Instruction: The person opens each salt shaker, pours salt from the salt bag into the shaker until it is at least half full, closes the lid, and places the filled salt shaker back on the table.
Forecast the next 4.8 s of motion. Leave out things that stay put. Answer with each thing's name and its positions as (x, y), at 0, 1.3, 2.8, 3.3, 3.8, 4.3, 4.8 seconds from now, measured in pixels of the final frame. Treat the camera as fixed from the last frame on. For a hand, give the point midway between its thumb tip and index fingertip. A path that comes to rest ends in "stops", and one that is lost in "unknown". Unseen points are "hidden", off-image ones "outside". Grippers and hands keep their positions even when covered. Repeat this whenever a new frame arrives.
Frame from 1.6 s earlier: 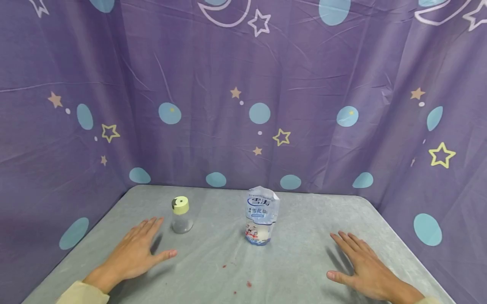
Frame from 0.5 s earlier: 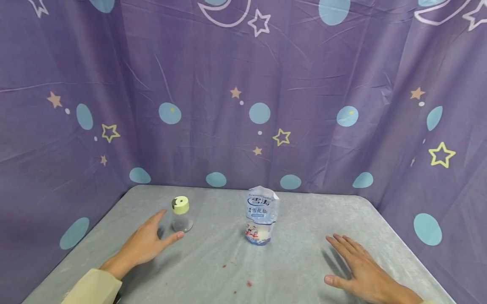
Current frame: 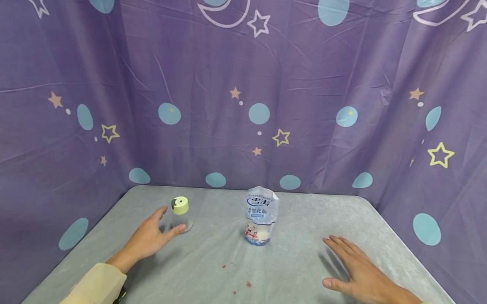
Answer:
clear salt shaker with pale yellow lid: (181, 215) (181, 215) (185, 218) (190, 221) (195, 224) (200, 230) (205, 234)
left hand: (170, 215) (178, 209) (181, 216) (186, 220) (191, 224) (196, 228) (201, 232)
right hand: (319, 260) (316, 264) (313, 267) (311, 270) (309, 272) (308, 274) (307, 275)

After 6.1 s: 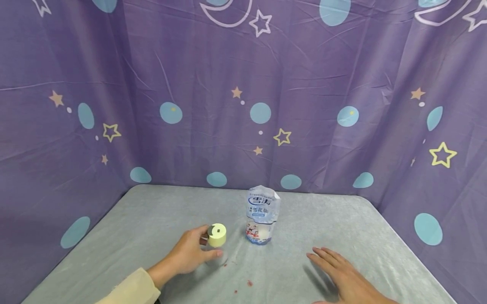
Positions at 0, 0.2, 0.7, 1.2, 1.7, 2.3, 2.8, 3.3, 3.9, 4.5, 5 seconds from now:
clear salt shaker with pale yellow lid: (217, 244) (218, 245) (224, 250) (230, 255) (234, 257) (239, 261) (242, 262) (244, 263) (246, 263) (249, 264) (252, 265)
left hand: (214, 243) (216, 245) (222, 250) (228, 254) (232, 257) (238, 260) (241, 261) (243, 262) (243, 261) (246, 264) (250, 263)
right hand: (304, 279) (303, 279) (301, 280) (299, 281) (297, 283) (292, 282) (289, 280) (285, 279) (281, 277) (277, 277) (272, 272)

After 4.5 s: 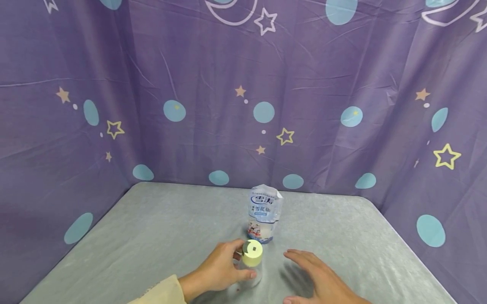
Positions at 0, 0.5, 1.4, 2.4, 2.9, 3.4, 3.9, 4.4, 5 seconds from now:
clear salt shaker with pale yellow lid: (251, 263) (255, 264) (258, 265) (261, 266) (262, 266) (262, 267) (263, 266) stops
left hand: (249, 262) (252, 261) (256, 266) (259, 265) (261, 265) (261, 266) (262, 267) (262, 273) (263, 275)
right hand: (279, 276) (275, 271) (270, 265) (263, 260) (260, 259) (257, 258) (257, 257) (261, 258) (264, 258)

